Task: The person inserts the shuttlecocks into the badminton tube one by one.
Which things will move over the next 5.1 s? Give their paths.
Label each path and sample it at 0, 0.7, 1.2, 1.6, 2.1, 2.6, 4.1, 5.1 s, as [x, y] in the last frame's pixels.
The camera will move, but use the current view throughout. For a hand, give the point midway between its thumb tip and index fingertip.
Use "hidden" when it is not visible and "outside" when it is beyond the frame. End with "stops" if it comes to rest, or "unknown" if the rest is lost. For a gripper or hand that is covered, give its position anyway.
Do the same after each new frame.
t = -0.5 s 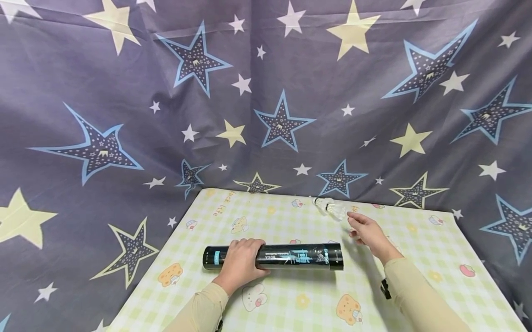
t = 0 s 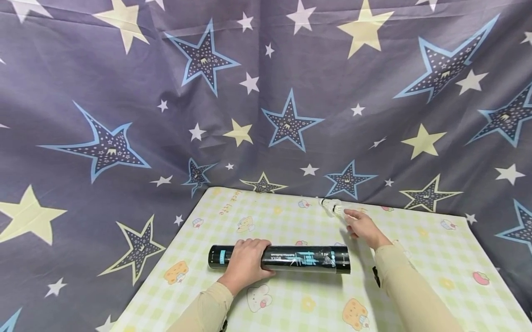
white shuttlecock: [343, 212] [358, 239] [374, 259] [373, 260] [359, 256] hidden hidden hidden
right hand: [337, 213] [356, 230] [373, 250] [373, 254] [361, 258] [344, 265] [332, 272] [330, 216]

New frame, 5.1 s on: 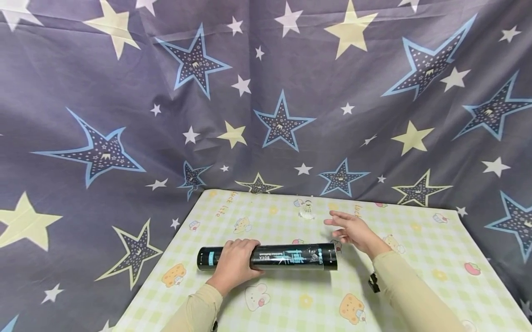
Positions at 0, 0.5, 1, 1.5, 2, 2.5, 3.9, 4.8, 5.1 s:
black badminton tube: [268, 257] [264, 259] [264, 261] [264, 260] [268, 261] [268, 259] [275, 253] [277, 256] [275, 249]
white shuttlecock: [307, 210] [307, 210] [306, 210] [336, 231] [372, 256] [366, 259] [345, 250] hidden hidden
left hand: [256, 257] [252, 258] [250, 260] [253, 259] [257, 259] [257, 257] [263, 253] [266, 255] [264, 249]
right hand: [325, 214] [312, 208] [308, 209] [332, 219] [373, 245] [364, 254] [333, 262] [330, 270] [334, 252]

